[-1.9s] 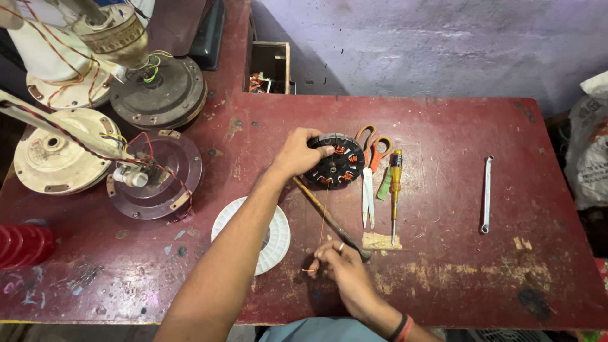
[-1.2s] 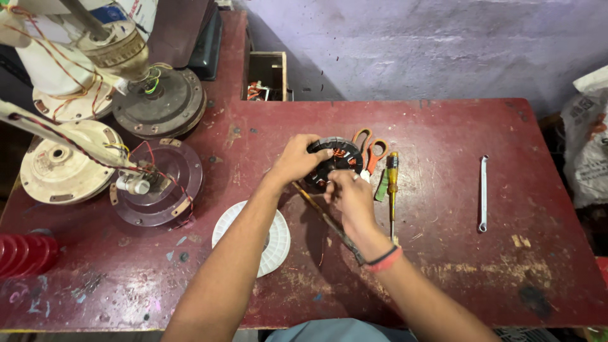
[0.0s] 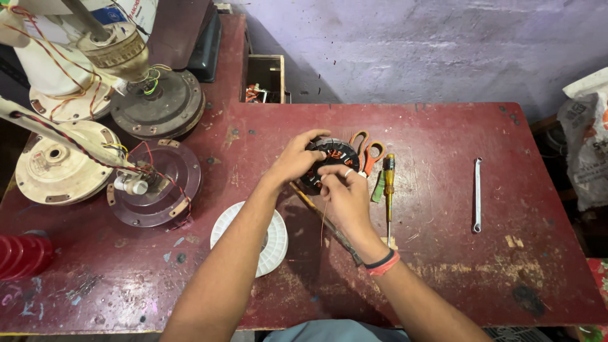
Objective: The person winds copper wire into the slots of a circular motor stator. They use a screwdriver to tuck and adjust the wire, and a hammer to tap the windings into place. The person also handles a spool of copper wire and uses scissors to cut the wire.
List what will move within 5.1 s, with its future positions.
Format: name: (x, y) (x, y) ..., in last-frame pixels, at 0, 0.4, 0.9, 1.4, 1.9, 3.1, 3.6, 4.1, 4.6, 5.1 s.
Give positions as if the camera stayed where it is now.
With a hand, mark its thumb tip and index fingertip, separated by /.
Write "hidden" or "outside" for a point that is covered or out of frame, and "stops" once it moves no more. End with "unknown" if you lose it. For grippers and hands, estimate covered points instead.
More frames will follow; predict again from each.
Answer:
thin copper wire strand: (323, 220) (320, 215) (320, 215) (320, 215) (320, 215) (316, 198) (311, 195) (316, 195) (317, 259) (325, 217)
left hand: (322, 155)/(328, 135) (326, 155)/(331, 141) (329, 157)/(331, 140) (328, 158)/(332, 140) (326, 158)/(332, 139) (318, 145)/(330, 131) (317, 144)/(331, 130) (315, 147)/(329, 131) (330, 151)/(331, 142) (328, 158)/(330, 143)
right hand: (325, 175)/(318, 173) (336, 150)/(345, 141) (339, 151)/(342, 142) (342, 152)/(342, 140) (354, 144)/(358, 137) (338, 148)/(331, 147) (327, 138)/(320, 138) (323, 138)/(317, 138) (325, 216)/(319, 218) (343, 169)/(337, 168)

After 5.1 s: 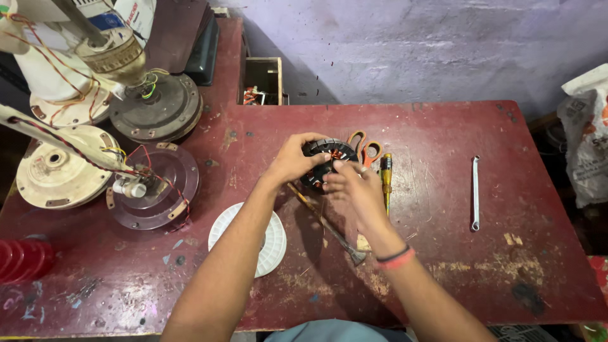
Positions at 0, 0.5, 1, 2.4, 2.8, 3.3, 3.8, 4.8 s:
thin copper wire strand: (323, 217) (330, 186) (326, 206) stops
white plastic wire spool: (247, 240) (247, 240) (247, 240) (249, 238) (242, 223) (232, 229) stops
orange-handled scissors: (364, 166) (364, 166) (364, 166) (364, 166) (364, 166) (364, 166) (364, 177) (341, 188)
left hand: (325, 158)/(326, 143) (325, 157)/(324, 142) (323, 158)/(322, 143) (283, 258)/(257, 214) (264, 244)/(256, 206) (275, 237)/(254, 203) (315, 161)/(315, 140) (317, 153)/(315, 136)
right hand: (340, 169)/(333, 167) (334, 197)/(330, 199) (332, 230)/(320, 235) (329, 244)/(336, 227) (329, 180)/(338, 161) (345, 158)/(342, 144) (358, 205)/(369, 192) (320, 246)/(327, 235)

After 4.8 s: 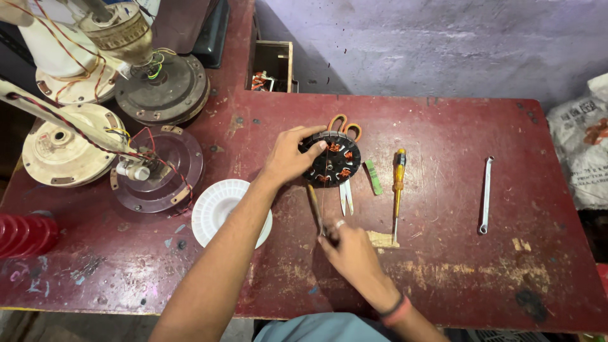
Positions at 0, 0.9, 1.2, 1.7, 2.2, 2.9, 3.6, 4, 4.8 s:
rusty yellow metal chisel rod: (317, 214) (456, 201) (464, 191) stops
silver ring wrench: (486, 195) (486, 195) (486, 195) (486, 195) (444, 193) (304, 198) hidden hidden (316, 216)
left hand: (324, 144)/(323, 126) (323, 151)/(323, 127) (322, 148)/(322, 127) (320, 145)/(324, 127) (320, 148)/(324, 129) (316, 159)/(319, 132) (317, 156)/(318, 131) (319, 155)/(322, 131) (260, 239)/(252, 197)
right hand: (321, 239)/(329, 228) (468, 260)/(472, 256) (472, 221)/(487, 223) (494, 210)/(507, 214) (453, 219)/(444, 216) (309, 218)/(321, 213) (273, 214)/(292, 182) (290, 216)/(300, 190) (271, 280)/(279, 254)

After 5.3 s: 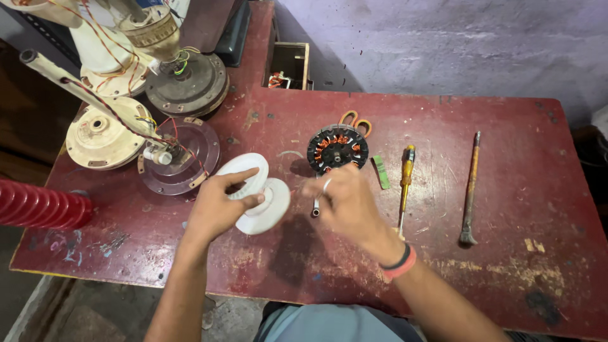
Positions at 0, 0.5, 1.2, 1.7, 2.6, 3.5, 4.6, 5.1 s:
white plastic wire spool: (253, 193) (278, 174) (256, 181) (267, 203) (262, 231) stops
left hand: (261, 200)/(255, 170) (231, 171)/(239, 139) (292, 190)/(283, 161) (317, 201)/(295, 172) (342, 136)/(336, 134) (335, 116)/(328, 118) (329, 139)/(327, 114) (337, 146)/(337, 131)
right hand: (321, 192)/(311, 192) (303, 187)/(298, 181) (305, 190)/(302, 180) (345, 162)/(339, 146) (356, 149)/(345, 130) (352, 150)/(350, 131) (351, 151)/(348, 132) (342, 172)/(337, 167)

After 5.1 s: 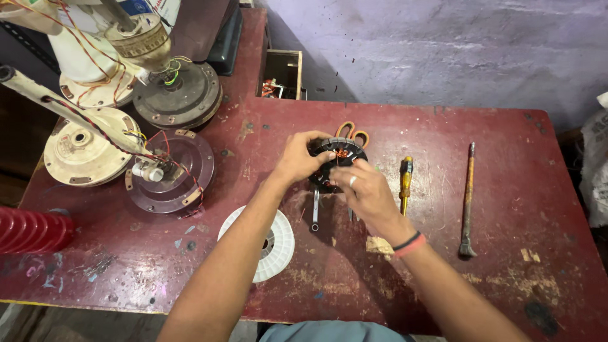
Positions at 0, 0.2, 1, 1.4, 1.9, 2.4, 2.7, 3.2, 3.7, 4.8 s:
thin copper wire strand: hidden (334, 197) hidden hidden (305, 231) (305, 242) (309, 244) (307, 252) (337, 214) (337, 227)
left hand: (331, 155)/(331, 139) (333, 156)/(330, 140) (327, 156)/(331, 140) (319, 156)/(339, 135) (321, 156)/(331, 139) (322, 159)/(323, 142) (329, 162)/(322, 145) (331, 162)/(327, 146) stops
right hand: (338, 183)/(333, 178) (336, 224)/(327, 220) (332, 171)/(331, 167) (325, 149)/(325, 143) (320, 155)/(318, 147) (324, 168)/(323, 159) (331, 172)/(330, 167) (334, 182)/(333, 180) (344, 233)/(338, 236) (331, 274)/(327, 277)

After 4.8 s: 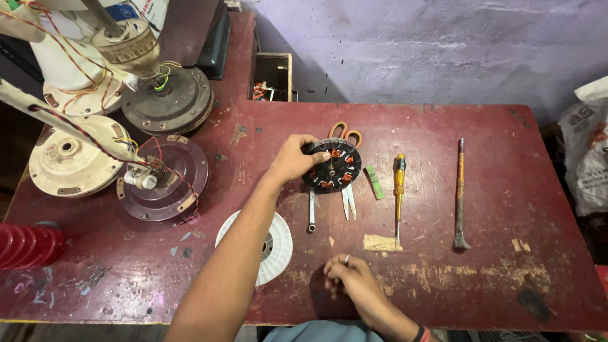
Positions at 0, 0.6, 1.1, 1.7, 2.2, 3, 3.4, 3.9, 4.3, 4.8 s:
thin copper wire strand: (334, 223) hidden hidden (328, 254) (332, 245) (330, 190) (333, 207) (344, 242) (336, 238) (333, 217)
left hand: (327, 157)/(323, 149) (318, 156)/(324, 140) (316, 159)/(327, 137) (310, 159)/(322, 141) (319, 160)/(320, 144) (320, 160)/(318, 143) (326, 157)/(324, 149) (324, 155)/(319, 146) (327, 155)/(321, 147) (294, 202)/(272, 185)
right hand: (332, 270)/(328, 273) (327, 168)/(327, 161) (324, 146)/(323, 136) (315, 160)/(310, 150) (326, 174)/(319, 164) (345, 204)/(335, 200) (347, 246)/(335, 248) (329, 169)/(325, 172) (342, 280)/(337, 290) (327, 278)/(327, 265)

